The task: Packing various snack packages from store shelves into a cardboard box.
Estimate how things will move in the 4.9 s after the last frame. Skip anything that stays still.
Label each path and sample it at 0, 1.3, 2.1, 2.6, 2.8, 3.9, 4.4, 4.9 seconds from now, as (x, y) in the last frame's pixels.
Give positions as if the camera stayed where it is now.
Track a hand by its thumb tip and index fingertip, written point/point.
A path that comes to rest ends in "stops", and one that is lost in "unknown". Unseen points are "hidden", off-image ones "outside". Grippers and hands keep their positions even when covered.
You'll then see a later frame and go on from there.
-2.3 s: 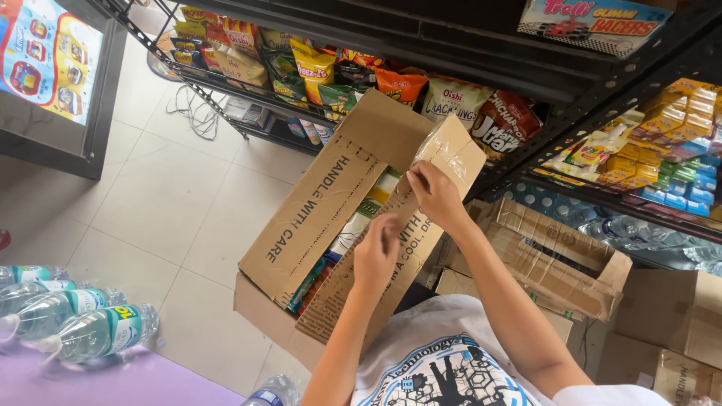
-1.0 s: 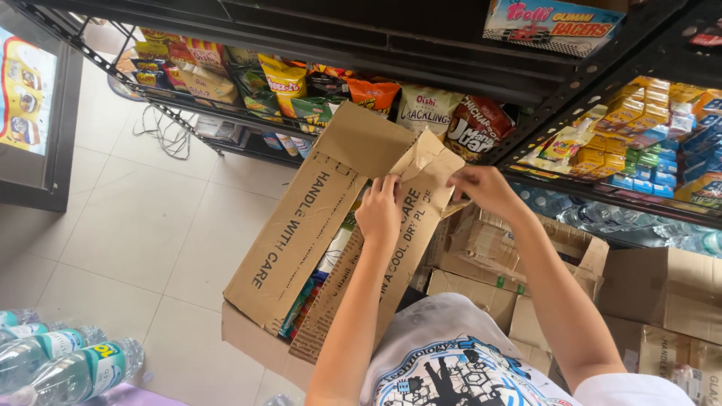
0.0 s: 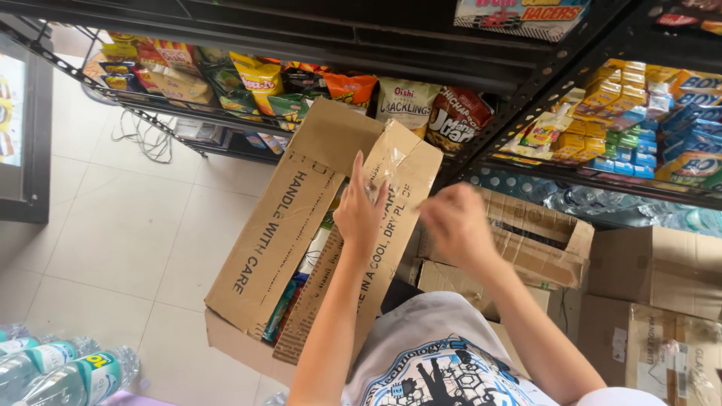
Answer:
crumpled packing tape: (423, 208) (471, 177) (368, 201) (378, 207) (378, 202) (383, 204) (388, 211) (377, 206)
left hand: (383, 181)/(361, 160) (374, 191)/(372, 169) (356, 189)/(356, 188) (356, 188)/(366, 200) (360, 192)/(364, 196) (376, 196)/(380, 199) (397, 216)/(391, 194) (382, 200)/(377, 201)
right hand: (431, 205)/(432, 198) (481, 141)/(469, 146) (401, 225)/(393, 189) (379, 163)/(389, 139) (386, 155)/(389, 139) (584, 209)/(586, 208) (401, 206)/(400, 193) (389, 212)/(380, 185)

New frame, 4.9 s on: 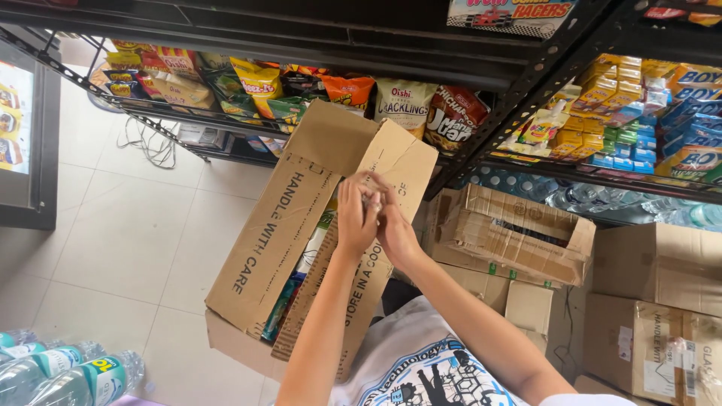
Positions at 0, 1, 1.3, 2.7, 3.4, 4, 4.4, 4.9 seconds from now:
cardboard box printed HANDLE WITH CARE: (316, 239) (313, 256) (314, 251) (276, 248) (305, 249) (268, 249) (269, 243) (270, 232)
crumpled packing tape: (370, 198) (390, 205) (352, 232) (343, 284) (329, 286) (358, 304) (366, 309) (287, 340)
left hand: (375, 193)/(370, 194) (348, 291)/(363, 260) (349, 294)/(356, 272) outside (217, 331)/(237, 318) (233, 325)/(232, 300) (274, 325)/(299, 301) (300, 289)/(311, 262)
right hand: (383, 205)/(374, 178) (405, 190)/(394, 194) (365, 223)/(353, 204) (341, 296)/(342, 271) (332, 304)/(327, 275) (370, 306)/(354, 297) (383, 303)/(361, 307) (289, 346)/(302, 324)

